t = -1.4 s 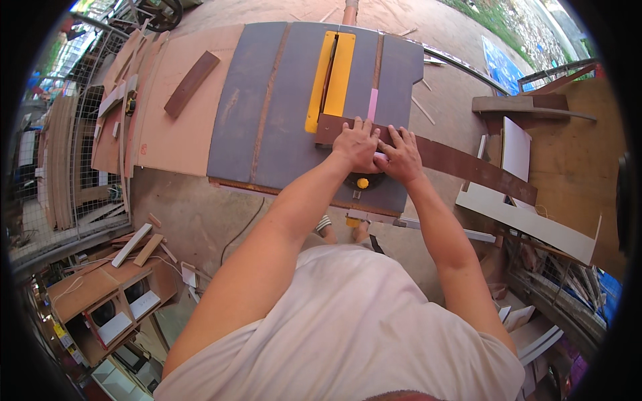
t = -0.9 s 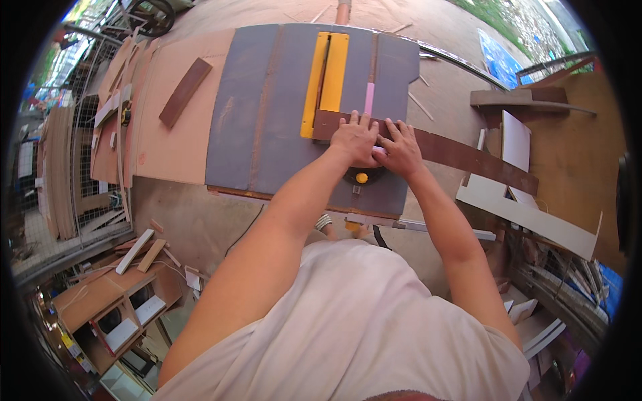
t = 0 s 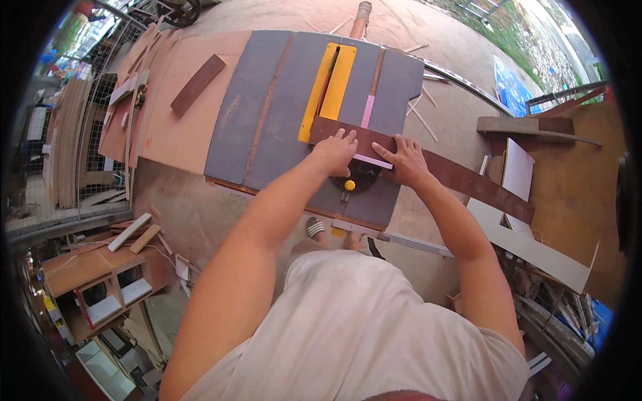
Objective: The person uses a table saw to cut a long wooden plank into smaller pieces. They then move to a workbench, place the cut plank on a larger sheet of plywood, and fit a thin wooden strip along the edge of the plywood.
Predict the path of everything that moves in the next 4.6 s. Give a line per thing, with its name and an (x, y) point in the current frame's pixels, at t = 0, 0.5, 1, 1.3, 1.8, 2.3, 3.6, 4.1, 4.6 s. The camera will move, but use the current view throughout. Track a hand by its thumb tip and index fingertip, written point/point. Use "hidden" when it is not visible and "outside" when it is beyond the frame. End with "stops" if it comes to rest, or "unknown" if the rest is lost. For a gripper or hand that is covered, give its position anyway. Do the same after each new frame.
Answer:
long dark brown wooden plank: (430, 163) (428, 161) (427, 159) (433, 134) (436, 123) (429, 146) (422, 178) (427, 157) (427, 152)
black miter gauge with yellow knob: (353, 175) (355, 173) (358, 170) (365, 144) (368, 131) (361, 157) (352, 193) (358, 171) (360, 166)
left hand: (348, 173)/(354, 141) (341, 158)/(354, 139) (343, 155)/(357, 138) (351, 127)/(364, 112) (353, 115)/(365, 101) (346, 144)/(359, 126) (339, 176)/(352, 159) (345, 154)/(358, 138) (346, 150)/(359, 133)
right hand: (385, 174)/(374, 145) (387, 171)/(375, 145) (391, 167)/(375, 142) (396, 142)/(382, 117) (399, 130)/(385, 106) (394, 155)/(378, 132) (387, 188)/(371, 163) (393, 167)/(376, 142) (394, 162)/(377, 138)

